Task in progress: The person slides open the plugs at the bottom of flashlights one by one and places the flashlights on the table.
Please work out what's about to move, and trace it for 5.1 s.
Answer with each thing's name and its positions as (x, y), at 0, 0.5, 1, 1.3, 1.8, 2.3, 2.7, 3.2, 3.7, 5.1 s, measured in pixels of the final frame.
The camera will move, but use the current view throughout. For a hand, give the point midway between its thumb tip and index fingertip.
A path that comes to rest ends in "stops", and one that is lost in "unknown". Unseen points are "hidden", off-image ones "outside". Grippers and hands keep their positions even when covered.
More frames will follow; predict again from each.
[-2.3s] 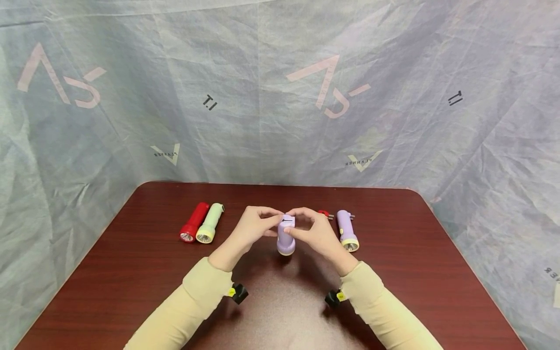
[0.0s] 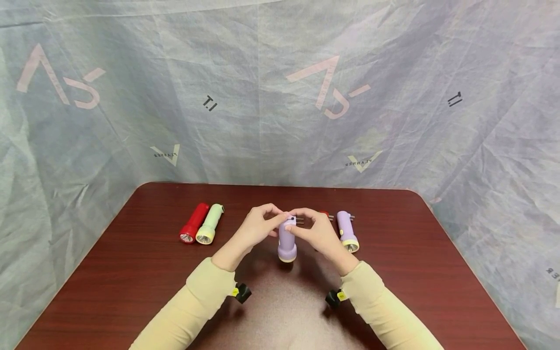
purple flashlight: (287, 239) (290, 235) (292, 234) (292, 234) (292, 235) (287, 232) (288, 231) (290, 230) (292, 227) (291, 226)
right hand: (288, 222) (292, 214) (295, 212) (295, 212) (294, 213) (292, 217) stops

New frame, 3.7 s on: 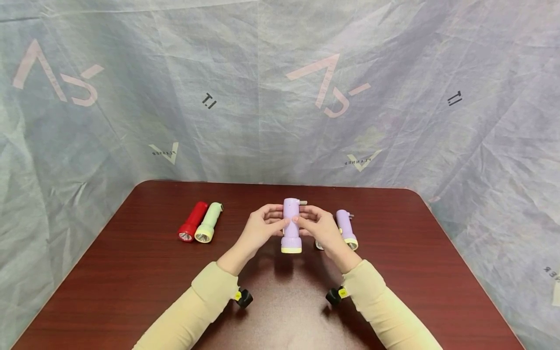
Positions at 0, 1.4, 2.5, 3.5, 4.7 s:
left hand: (287, 214) (287, 215) (288, 214) (295, 219) (298, 221)
right hand: (296, 215) (296, 216) (295, 219) (302, 215) (305, 222)

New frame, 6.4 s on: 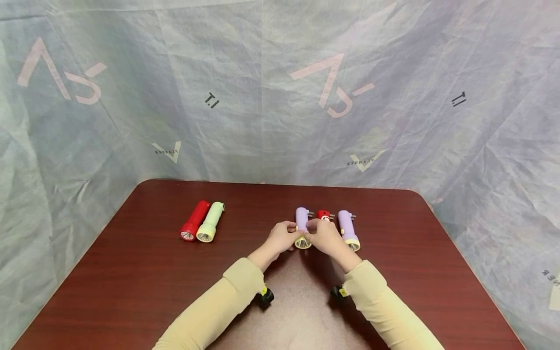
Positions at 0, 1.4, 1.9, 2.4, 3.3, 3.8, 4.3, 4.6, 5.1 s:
pale green flashlight: (211, 222) (211, 222) (213, 221) (214, 221) (219, 220) (224, 222) (228, 221) (230, 221) (233, 217)
left hand: (301, 229) (229, 210) (210, 217) (208, 222) (216, 228) (219, 227) (225, 227) (227, 226) (229, 222)
right hand: (306, 229) (254, 213) (237, 214) (227, 221) (227, 229) (229, 231) (234, 230) (236, 229) (239, 227)

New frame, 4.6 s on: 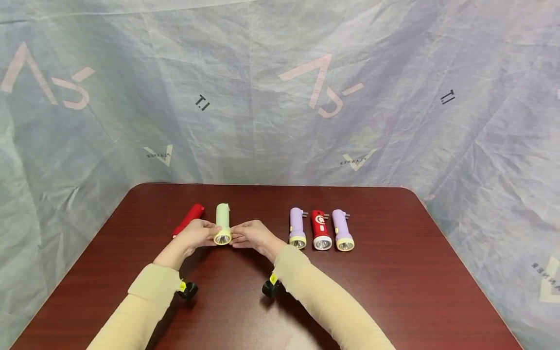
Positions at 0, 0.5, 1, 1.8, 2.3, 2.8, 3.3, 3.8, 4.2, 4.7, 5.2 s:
pale green flashlight: (222, 224) (226, 220) (232, 217) (246, 215) (253, 215) (257, 216) (260, 217) (260, 222) (263, 224) (267, 225) (272, 227)
left hand: (220, 229) (223, 225) (229, 223) (242, 223) (249, 223) (255, 225) (258, 220) (258, 217) (261, 220) (265, 220) (270, 223)
right hand: (230, 231) (233, 229) (239, 228) (249, 229) (254, 228) (259, 229) (263, 230) (264, 234) (266, 237) (272, 230) (275, 224)

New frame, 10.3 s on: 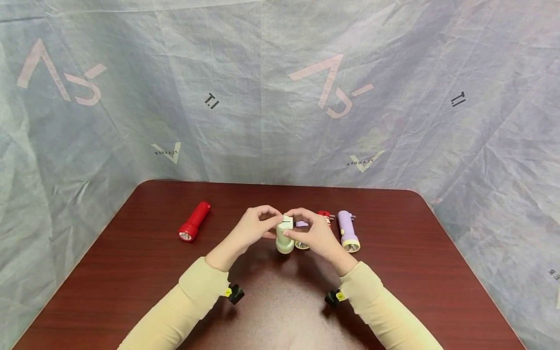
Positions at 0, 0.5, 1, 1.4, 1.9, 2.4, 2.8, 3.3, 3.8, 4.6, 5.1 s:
right hand: (285, 225) (284, 225) (286, 224) (284, 225) (282, 226) (285, 220) (288, 217) (291, 213) (290, 216) (290, 219) (288, 223)

